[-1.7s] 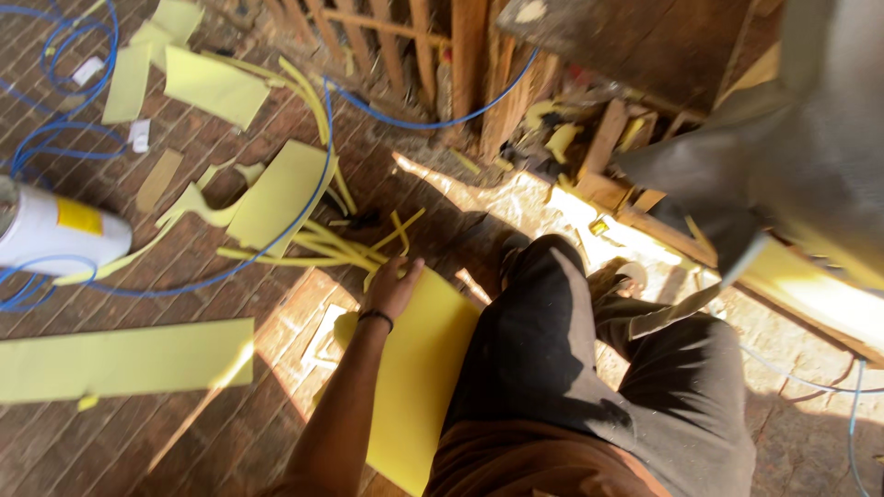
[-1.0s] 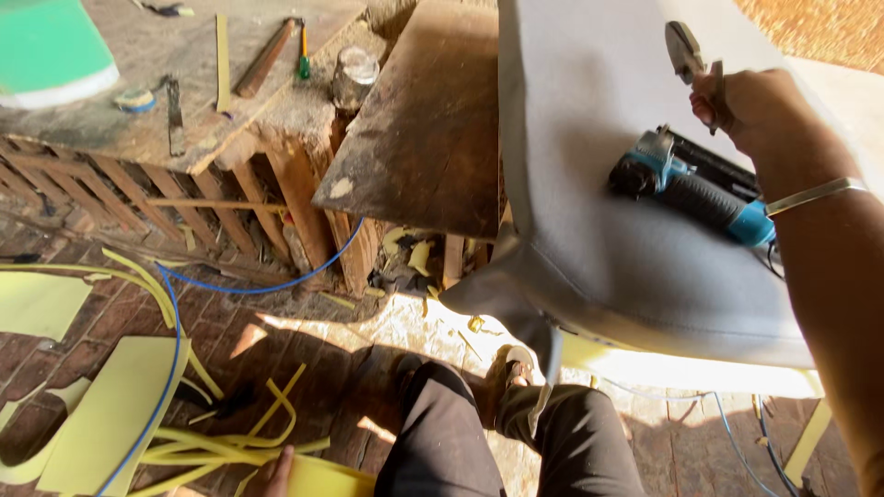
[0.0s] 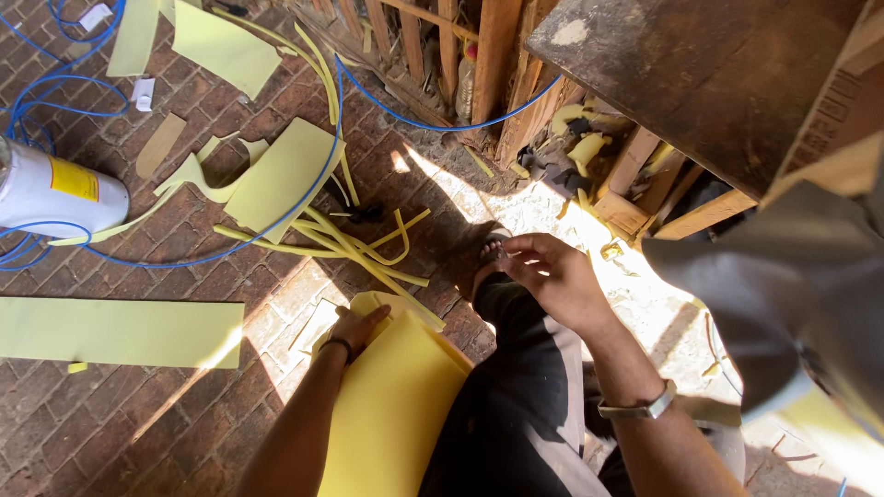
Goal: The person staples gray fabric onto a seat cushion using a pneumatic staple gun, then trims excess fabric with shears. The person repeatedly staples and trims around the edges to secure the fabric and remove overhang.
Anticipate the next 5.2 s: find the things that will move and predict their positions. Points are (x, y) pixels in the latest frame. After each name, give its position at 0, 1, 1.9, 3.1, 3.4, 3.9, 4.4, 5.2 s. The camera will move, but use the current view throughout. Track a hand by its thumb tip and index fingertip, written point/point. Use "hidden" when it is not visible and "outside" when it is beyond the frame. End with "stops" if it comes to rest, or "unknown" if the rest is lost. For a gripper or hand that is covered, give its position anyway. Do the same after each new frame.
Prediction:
blue pneumatic staple gun: hidden hidden hidden hidden hidden outside outside (710, 352)
large yellow foam sheet: (387, 400) (363, 250) (401, 265) (401, 265) (401, 265) hidden hidden hidden
gray fabric strip: (718, 276) (718, 276) (785, 319) (747, 303) (780, 319) (761, 374) (754, 381) (836, 242)
left hand: (390, 303)/(351, 313) (369, 223)/(358, 211) (710, 327)/(778, 303) (707, 335)/(694, 336) (728, 291)/(721, 296) (734, 285)/(753, 300) (741, 293)/(754, 304) (762, 283)/(769, 300)
right hand: (508, 268)/(506, 250) (543, 282)/(548, 276) (817, 300)/outside outside outside outside outside (629, 378)/(733, 371)

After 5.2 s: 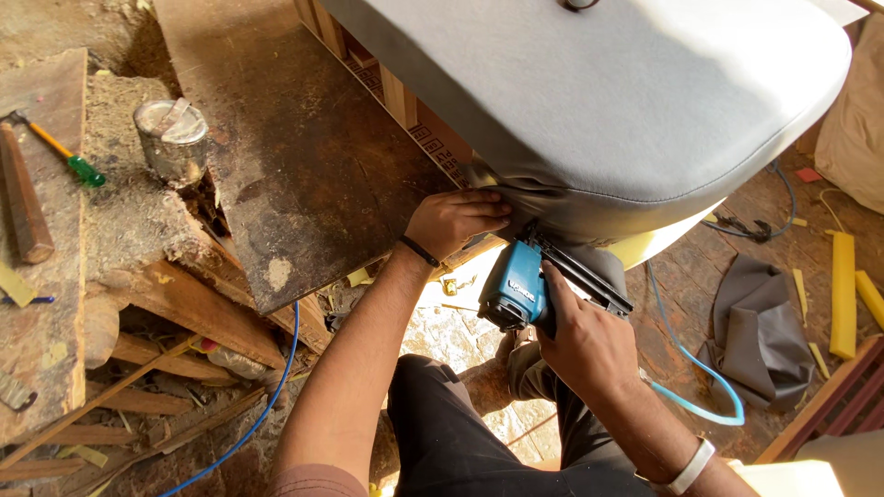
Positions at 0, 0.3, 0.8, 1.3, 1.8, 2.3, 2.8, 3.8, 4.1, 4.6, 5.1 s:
blue pneumatic staple gun: (541, 284) (537, 285) (582, 328) (549, 294) (548, 298) (607, 316) (670, 224) (594, 162) (532, 250) (547, 255) (520, 241)
gray fabric strip: (483, 177) (490, 177) (492, 221) (482, 222) (489, 227) (497, 216) (547, 234) (520, 258) (515, 306) (528, 307) (563, 296)
left hand: (494, 216)/(507, 216) (501, 214)/(512, 217) (523, 251)/(545, 222) (533, 270)/(516, 235) (541, 284)/(530, 257) (533, 279)/(562, 237) (492, 190)/(473, 174) (524, 185)/(534, 203) (536, 201)/(549, 216) (539, 203)/(554, 216) (471, 104)/(474, 120)
right hand: (541, 325)/(550, 256) (555, 324)/(558, 272) (576, 359)/(587, 305) (546, 329)/(560, 273) (552, 341)/(565, 286) (596, 351)/(609, 303) (648, 273)/(673, 194) (627, 213)/(603, 138) (546, 299)/(546, 218) (568, 292)/(571, 238) (524, 284)/(544, 221)

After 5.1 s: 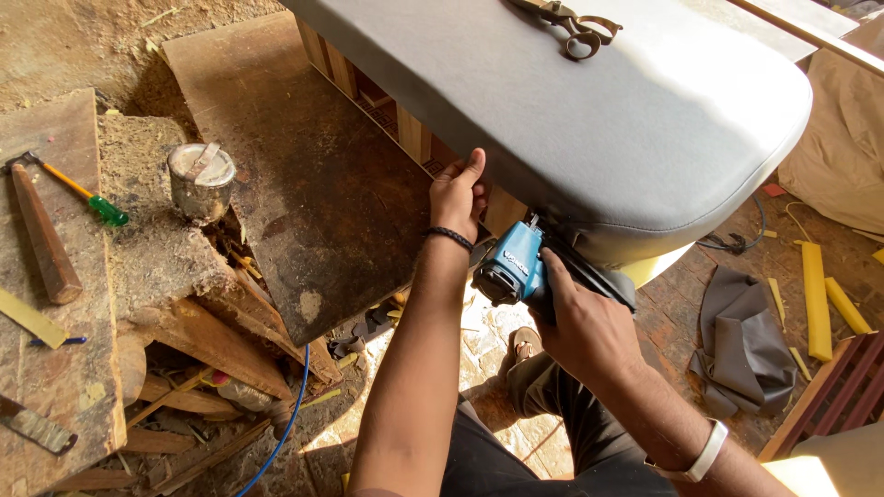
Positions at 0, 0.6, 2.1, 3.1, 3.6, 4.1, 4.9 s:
blue pneumatic staple gun: (536, 269) (499, 239) (591, 129) (542, 283) (546, 280) (542, 294) (536, 300)
gray fabric strip: (572, 317) (612, 304) (537, 263) (513, 230) (517, 233) (515, 236) (500, 210)
left hand: (479, 144)/(481, 157) (494, 158)/(491, 164) (470, 170)/(498, 158) (503, 168)/(539, 149) (505, 171)/(541, 151) (500, 165)/(536, 149) (497, 220)/(482, 210)
right hand: (536, 307)/(551, 249) (517, 274)/(523, 230) (570, 175)/(598, 108) (550, 317)/(562, 264) (549, 318)/(564, 262) (552, 333)/(561, 296) (547, 339)/(550, 283)

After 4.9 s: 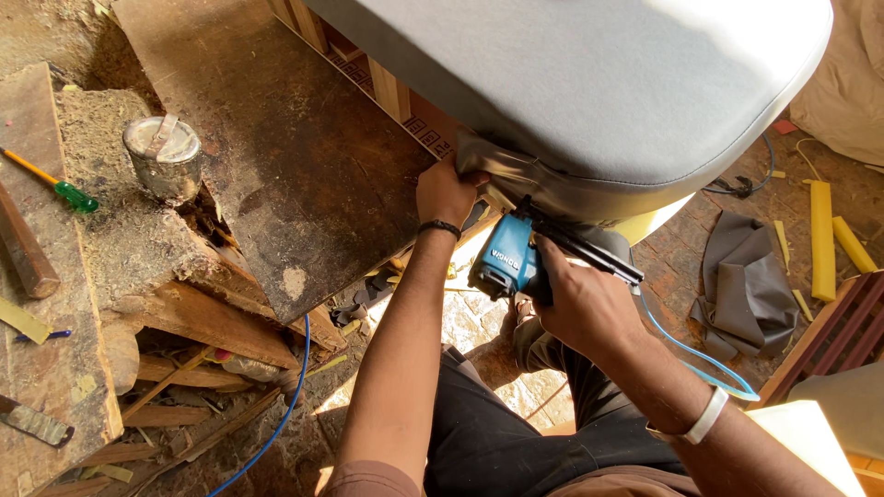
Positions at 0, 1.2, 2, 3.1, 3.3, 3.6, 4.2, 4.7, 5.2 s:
blue pneumatic staple gun: (530, 257) (635, 26) (652, 57) stops
large metal shears: outside outside hidden (661, 229) (663, 227) (655, 230) (645, 243) (622, 249) (624, 249)
gray fabric strip: (490, 163) (569, 223) (569, 223) (506, 210) (506, 209) (506, 209) (504, 208) stops
left hand: (488, 173)/(472, 163) (544, 99)/(542, 83) (506, 123)/(523, 110) (537, 230)/(506, 240) (536, 233)/(516, 244) (531, 236)/(506, 241) (530, 242)/(522, 240) stops
right hand: (543, 296)/(545, 238) (611, 78)/(610, 28) (615, 10)/(640, 1) (708, 266)/(735, 260) (706, 260)/(738, 254) (689, 264)/(720, 262) (677, 285)/(711, 285) (642, 290)/(669, 295) (644, 289)/(665, 291)

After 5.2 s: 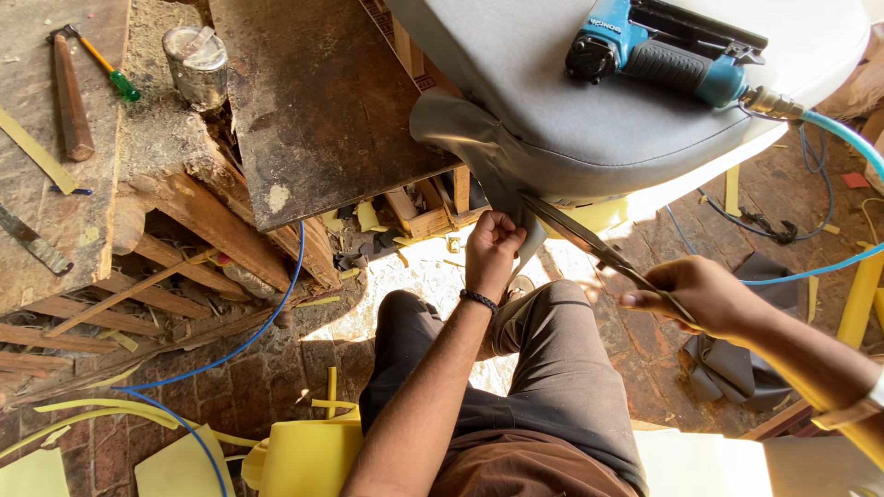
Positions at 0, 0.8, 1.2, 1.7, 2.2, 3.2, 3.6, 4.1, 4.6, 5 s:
large metal shears: (608, 257) (583, 240) (569, 251) (564, 245) (502, 260) (492, 241) (495, 237) (495, 238) (488, 229) (490, 225)
gray fabric strip: (497, 186) (497, 188) (503, 194) (504, 196) (479, 186) (460, 183) (461, 179) (451, 180) (455, 178) (446, 174)
left hand: (521, 231)/(514, 229) (516, 234)/(512, 231) (516, 239)/(513, 237) (514, 240)/(510, 237) (475, 249)/(471, 249) (442, 268)/(439, 268) (439, 272)/(435, 271) (415, 264)/(414, 265) (422, 274)/(419, 273) (382, 262)/(384, 264)
right hand: (622, 304)/(646, 313) (595, 282)/(619, 304) (572, 292)/(600, 320) (568, 285)/(595, 314) (482, 295)/(489, 304) (471, 282)/(483, 290) (472, 276)/(486, 285) (474, 278)/(486, 286) (467, 271)/(478, 285) (472, 268)/(481, 281)

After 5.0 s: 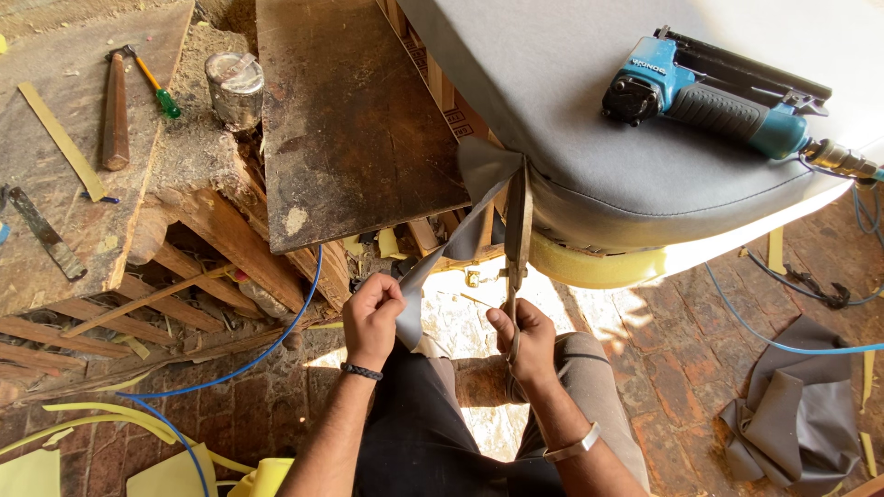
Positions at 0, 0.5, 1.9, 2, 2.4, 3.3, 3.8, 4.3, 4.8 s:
large metal shears: (515, 269) (523, 289) (504, 284) (507, 288) (513, 278) (498, 302) (477, 313) (430, 295) (172, 207)
gray fabric strip: (472, 214) (474, 215) (451, 245) (450, 246) (449, 260) (407, 311) (250, 338) (358, 335) (358, 335)
left hand: (398, 298)/(400, 301) (436, 219)/(403, 193) (498, 173)/(492, 175) (496, 173)/(491, 177) (498, 174)/(490, 174) (414, 243)/(411, 249) (135, 302)/(90, 306) (454, 320)/(462, 319) (200, 222)/(199, 224)
right hand: (492, 313)/(500, 328) (506, 341)/(513, 354) (480, 328)/(494, 339) (483, 333)/(497, 344) (496, 328)/(506, 341) (496, 350)/(509, 370) (476, 363)/(494, 386) (440, 351)/(446, 358) (389, 292)/(381, 287)

